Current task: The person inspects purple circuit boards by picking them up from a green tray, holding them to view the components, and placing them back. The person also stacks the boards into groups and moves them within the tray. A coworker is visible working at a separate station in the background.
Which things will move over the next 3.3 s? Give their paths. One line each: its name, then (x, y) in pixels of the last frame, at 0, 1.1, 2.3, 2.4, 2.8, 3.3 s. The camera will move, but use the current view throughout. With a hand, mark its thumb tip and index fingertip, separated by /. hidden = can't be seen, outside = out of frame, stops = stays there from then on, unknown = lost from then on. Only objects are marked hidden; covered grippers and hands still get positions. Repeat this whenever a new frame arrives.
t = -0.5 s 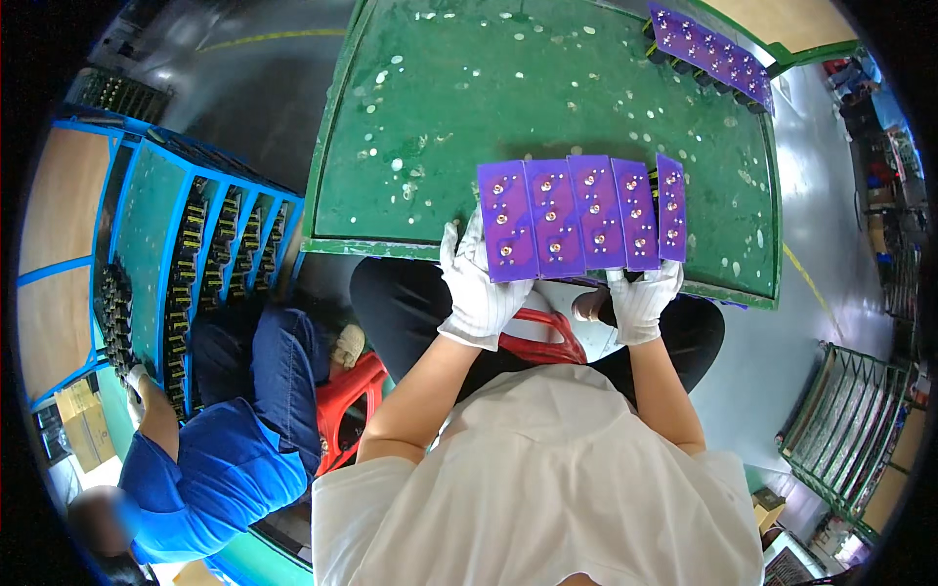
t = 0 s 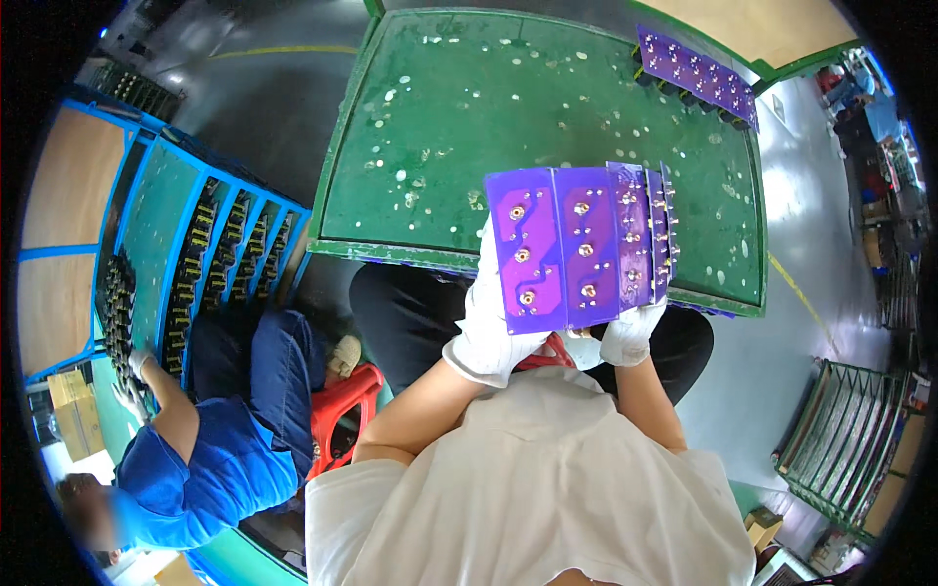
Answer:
bunch of five purple circuit boards: (601, 246) (597, 248) (582, 237) (580, 237) (566, 235) (540, 224)
left hand: (535, 252)/(530, 209) (471, 277)/(493, 207) (413, 275)/(466, 226) (411, 276)/(464, 228) (410, 278)/(448, 232) (396, 283)/(418, 238)
right hand: (620, 278)/(637, 248) (642, 277)/(665, 238) (630, 270)/(676, 225) (628, 271)/(676, 224) (616, 267)/(686, 229) (577, 273)/(677, 217)

